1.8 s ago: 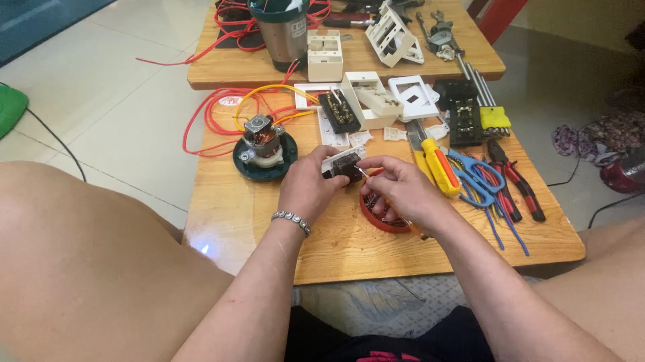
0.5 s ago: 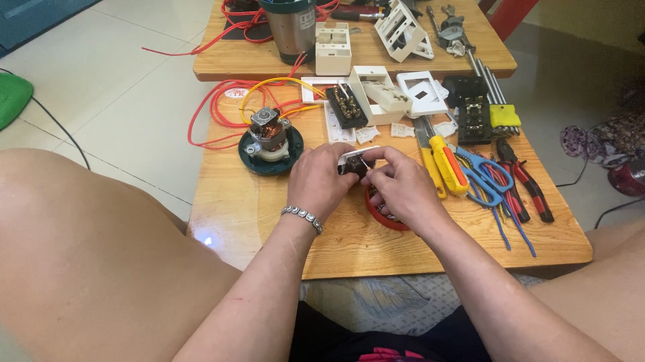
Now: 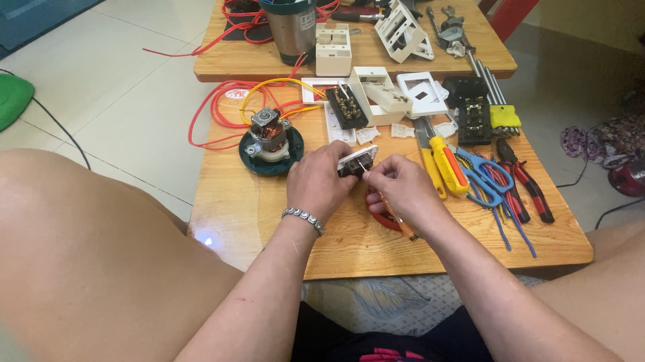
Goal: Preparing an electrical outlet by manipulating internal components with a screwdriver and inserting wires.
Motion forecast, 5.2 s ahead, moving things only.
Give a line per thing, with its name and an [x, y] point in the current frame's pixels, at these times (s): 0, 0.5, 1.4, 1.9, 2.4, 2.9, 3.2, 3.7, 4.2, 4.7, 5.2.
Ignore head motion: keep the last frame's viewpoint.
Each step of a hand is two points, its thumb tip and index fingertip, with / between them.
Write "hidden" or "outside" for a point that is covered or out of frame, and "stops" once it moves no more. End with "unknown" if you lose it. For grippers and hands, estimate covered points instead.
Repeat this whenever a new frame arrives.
white and black electrical outlet: [357, 162] [357, 162] [352, 159] [350, 157] [347, 154] [341, 151] [341, 150] [339, 148] [337, 145] [342, 148] [343, 149]
thin orange screwdriver: [389, 205] [390, 202] [372, 177] [371, 176] [372, 175] [368, 174] [377, 191] [375, 186] [366, 172] [362, 173] [376, 187]
left hand: [349, 180]/[349, 157] [354, 178]/[349, 160] [354, 173]/[347, 156] [352, 172]/[344, 156] [348, 169]/[341, 151] [343, 167]/[335, 150] [344, 166]/[337, 148] [340, 163]/[335, 143] [339, 162]/[334, 141] [341, 164]/[336, 144] [343, 164]/[340, 145]
right hand: [369, 175]/[376, 179] [375, 184]/[375, 180] [376, 179]/[372, 177] [373, 181]/[374, 183] [372, 182]/[375, 179] [368, 179]/[371, 180] [370, 170]/[366, 179] [370, 168]/[368, 167] [365, 175]/[360, 166] [361, 179]/[355, 177] [368, 175]/[362, 176]

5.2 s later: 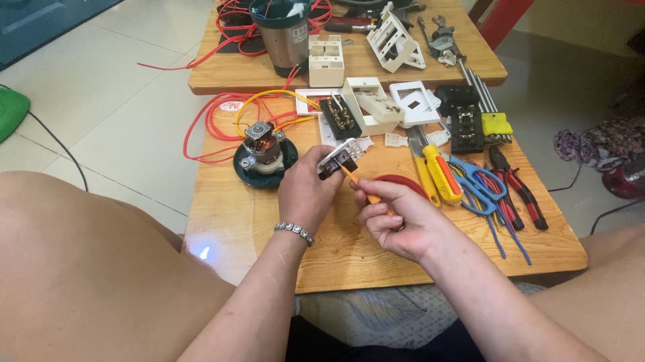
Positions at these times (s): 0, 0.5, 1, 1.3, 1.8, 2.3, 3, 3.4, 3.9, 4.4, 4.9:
white and black electrical outlet: [339, 160] [339, 160] [335, 156] [336, 157] [338, 156] [337, 156] [332, 152] [330, 150] [334, 158] stops
thin orange screwdriver: [371, 197] [373, 198] [369, 183] [367, 195] [364, 185] [362, 184] [364, 185] [364, 179] [367, 196] [361, 185] [367, 197]
left hand: [339, 175]/[336, 156] [339, 175]/[336, 154] [335, 171]/[330, 152] [336, 173]/[331, 153] [337, 172]/[333, 153] [335, 173]/[332, 153] [331, 167]/[325, 147] [331, 164]/[324, 147] [333, 174]/[329, 155] [336, 173]/[330, 155] [339, 175]/[333, 157]
right hand: [363, 186]/[358, 186] [367, 182]/[364, 185] [365, 188]/[355, 174] [368, 188]/[359, 182] [355, 190]/[355, 179] [356, 185]/[357, 181] [356, 190]/[359, 178] [361, 182]/[350, 171] [364, 186]/[357, 180] [356, 193]/[352, 178] [365, 187]/[358, 182]

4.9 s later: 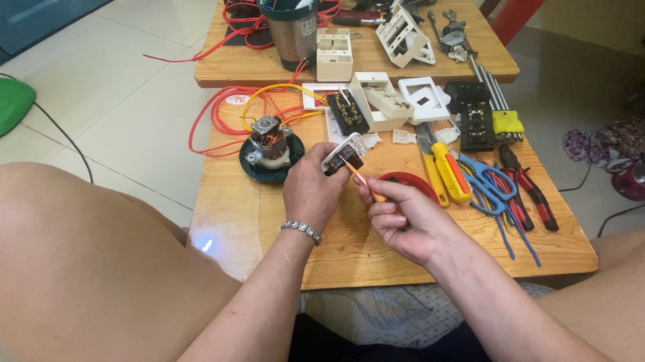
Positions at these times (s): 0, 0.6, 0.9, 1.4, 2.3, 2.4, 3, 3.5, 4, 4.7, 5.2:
white and black electrical outlet: [343, 155] [335, 146] [334, 142] [332, 142] [333, 143] [332, 142] [333, 146] [334, 148] [335, 147] [336, 149] [340, 149]
thin orange screwdriver: [374, 194] [372, 166] [368, 169] [366, 171] [363, 176] [365, 176] [366, 185] [367, 188] [360, 180] [372, 192] [374, 188]
left hand: [345, 171]/[339, 154] [344, 157]/[333, 139] [346, 155]/[332, 136] [343, 156]/[333, 134] [342, 159]/[332, 137] [340, 158]/[332, 137] [336, 163]/[332, 140] [336, 163]/[332, 143] [336, 163]/[332, 142] [337, 163]/[334, 143] [341, 164]/[338, 145]
right hand: [372, 184]/[364, 179] [372, 176]/[368, 161] [371, 178]/[366, 162] [370, 177]/[364, 164] [365, 174]/[360, 181] [360, 183]/[365, 177] [361, 182]/[366, 185] [365, 183]/[364, 187] [365, 182]/[357, 176] [368, 177]/[362, 180] [376, 176]/[369, 177]

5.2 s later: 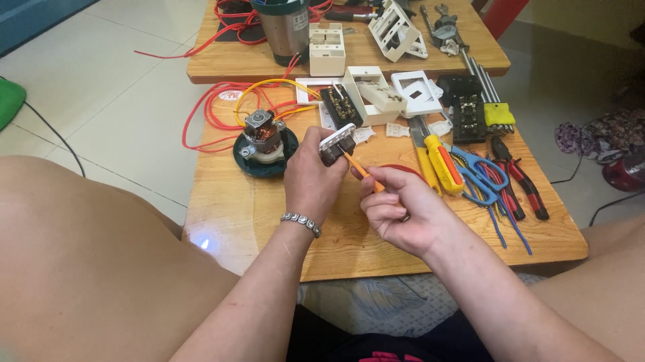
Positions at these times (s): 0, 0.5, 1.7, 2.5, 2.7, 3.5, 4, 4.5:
white and black electrical outlet: [338, 144] [333, 141] [337, 142] [333, 138] [334, 140] [333, 142] [322, 140] [331, 135]
thin orange screwdriver: [372, 182] [363, 171] [373, 185] [367, 187] [368, 180] [369, 184] [365, 165] [364, 162]
left hand: [339, 159]/[335, 140] [334, 155]/[331, 131] [338, 156]/[336, 129] [336, 153]/[331, 125] [338, 154]/[332, 127] [340, 156]/[332, 131] [335, 149]/[316, 128] [337, 150]/[321, 124]
right hand: [373, 170]/[366, 172] [362, 180]/[359, 171] [366, 169]/[371, 173] [358, 169]/[356, 171] [363, 171]/[363, 167] [372, 175]/[368, 177] [365, 168]/[361, 162] [365, 174]/[362, 161]

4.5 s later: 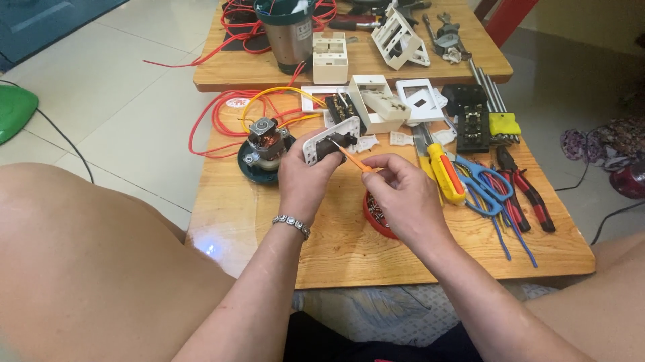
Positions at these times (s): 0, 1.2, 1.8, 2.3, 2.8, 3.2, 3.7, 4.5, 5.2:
white and black electrical outlet: [332, 142] [339, 144] [340, 143] [344, 145] [345, 145] [344, 148] [342, 148] [345, 146] [348, 151]
thin orange screwdriver: [365, 169] [368, 191] [367, 188] [370, 191] [374, 193] [363, 180] [371, 191] [364, 178] [370, 190]
left hand: [338, 157]/[322, 130] [336, 163]/[332, 139] [337, 165]/[333, 143] [340, 167]/[336, 144] [343, 168]/[338, 145] stops
right hand: [366, 181]/[363, 167] [368, 176]/[359, 186] [360, 186]/[362, 188] [372, 175]/[367, 184] [371, 180]/[365, 184] stops

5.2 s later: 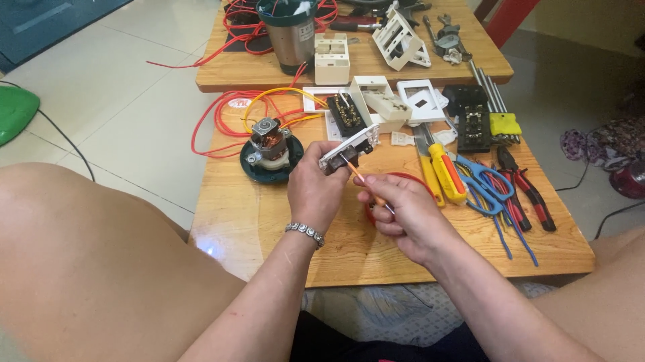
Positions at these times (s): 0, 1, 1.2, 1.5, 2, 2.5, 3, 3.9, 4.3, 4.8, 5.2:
white and black electrical outlet: [349, 150] [344, 150] [344, 150] [347, 154] [349, 154] [348, 153] [329, 143] [333, 135] [337, 137] stops
thin orange screwdriver: [371, 189] [361, 179] [365, 183] [361, 184] [365, 185] [364, 184] [365, 176] [367, 176] [366, 175] [369, 177] [376, 187]
left hand: [345, 169]/[339, 148] [341, 171]/[336, 145] [343, 172]/[336, 147] [344, 175]/[338, 151] [345, 174]/[340, 150] [344, 174]/[339, 149] [336, 158]/[318, 143] [346, 158]/[340, 145] [349, 161]/[340, 138] stops
right hand: [367, 178]/[363, 182] [364, 190]/[349, 174] [361, 190]/[348, 173] [365, 189]/[357, 175] [363, 193]/[352, 177] [366, 182]/[360, 172] [368, 175]/[360, 163] [364, 186]/[355, 165] [371, 182]/[359, 164] [372, 175]/[365, 166] [371, 175]/[366, 174]

